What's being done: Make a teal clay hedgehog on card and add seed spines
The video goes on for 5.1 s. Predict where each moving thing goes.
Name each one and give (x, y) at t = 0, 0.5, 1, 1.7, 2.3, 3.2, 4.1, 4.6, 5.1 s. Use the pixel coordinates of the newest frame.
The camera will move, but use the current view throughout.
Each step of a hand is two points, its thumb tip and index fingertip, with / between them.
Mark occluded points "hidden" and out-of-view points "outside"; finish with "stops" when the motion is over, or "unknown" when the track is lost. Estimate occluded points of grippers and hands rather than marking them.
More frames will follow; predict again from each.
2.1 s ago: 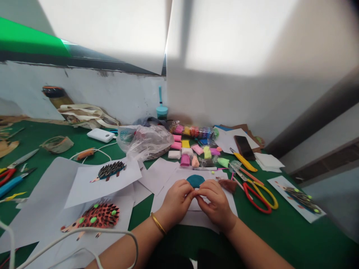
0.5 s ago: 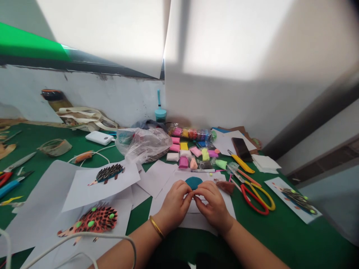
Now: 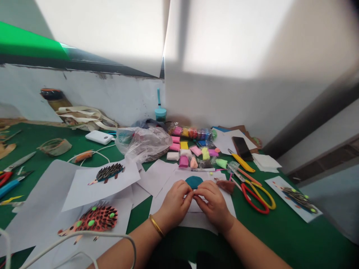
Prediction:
right hand: (196, 195)/(193, 195) (197, 196)/(193, 197) (197, 195)/(194, 196) (198, 197)/(196, 198) (198, 196)/(194, 195) (200, 197)/(197, 199) (215, 177)/(212, 174) (202, 192)/(202, 194) (196, 196)/(194, 196)

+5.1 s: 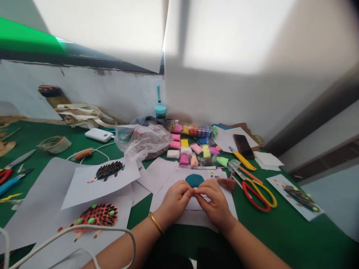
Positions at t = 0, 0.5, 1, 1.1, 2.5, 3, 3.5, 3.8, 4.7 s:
small brown clay piece: (194, 191) (194, 191) (194, 193) (194, 193) (184, 191) (183, 193) stops
left hand: (194, 190)/(193, 198) (194, 191)/(192, 195) (194, 191)/(192, 197) (193, 191)/(192, 196) (180, 207)/(185, 202) stops
right hand: (197, 194)/(195, 194) (196, 194)/(195, 193) (197, 194)/(195, 195) (197, 194)/(196, 195) (194, 198)/(184, 188) (191, 201)/(183, 192) (195, 199)/(185, 189) (195, 202)/(188, 197) (188, 201)/(183, 194)

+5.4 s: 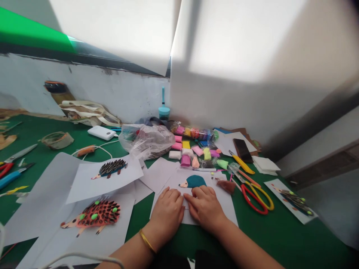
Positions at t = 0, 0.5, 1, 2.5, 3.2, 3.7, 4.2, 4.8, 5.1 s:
right hand: (188, 201)/(184, 195) (189, 201)/(184, 195) (189, 203)/(183, 193) (190, 202)/(185, 192) (192, 199)/(187, 191) (192, 201)/(186, 193) (192, 202)/(187, 194) (197, 198)/(191, 191) (193, 202)/(188, 196)

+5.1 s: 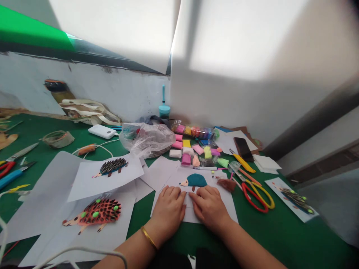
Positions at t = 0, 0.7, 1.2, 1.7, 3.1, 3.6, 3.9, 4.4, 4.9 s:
right hand: (194, 200)/(189, 194) (191, 201)/(187, 193) (189, 201)/(186, 193) (190, 202)/(186, 194) (193, 200)/(188, 192) (196, 198)/(190, 193) (193, 201)/(187, 194) (207, 197)/(201, 195) (227, 170)/(224, 168)

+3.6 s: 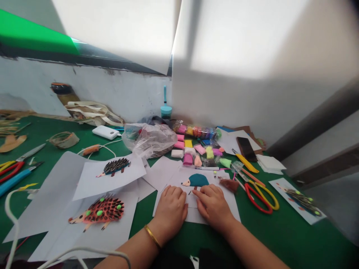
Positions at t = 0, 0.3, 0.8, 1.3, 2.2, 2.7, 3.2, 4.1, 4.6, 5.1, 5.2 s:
pink plastic sculpting tool: hidden hidden hidden (224, 169) (226, 170) (241, 167) (235, 168) (227, 170) (185, 186) (217, 184) (218, 184)
left hand: (185, 204)/(187, 199) (185, 203)/(187, 199) (185, 203)/(187, 200) (184, 203)/(186, 200) (182, 199)/(185, 194) (179, 196)/(183, 192) (181, 194)/(183, 196) (182, 197)/(185, 199) (181, 197)/(183, 199) (183, 201)/(188, 195) (184, 203)/(189, 190)
right hand: (198, 198)/(192, 193) (195, 201)/(189, 194) (209, 197)/(203, 196) (229, 170)/(226, 168) (224, 173)/(224, 175) (240, 175)/(241, 174) unknown

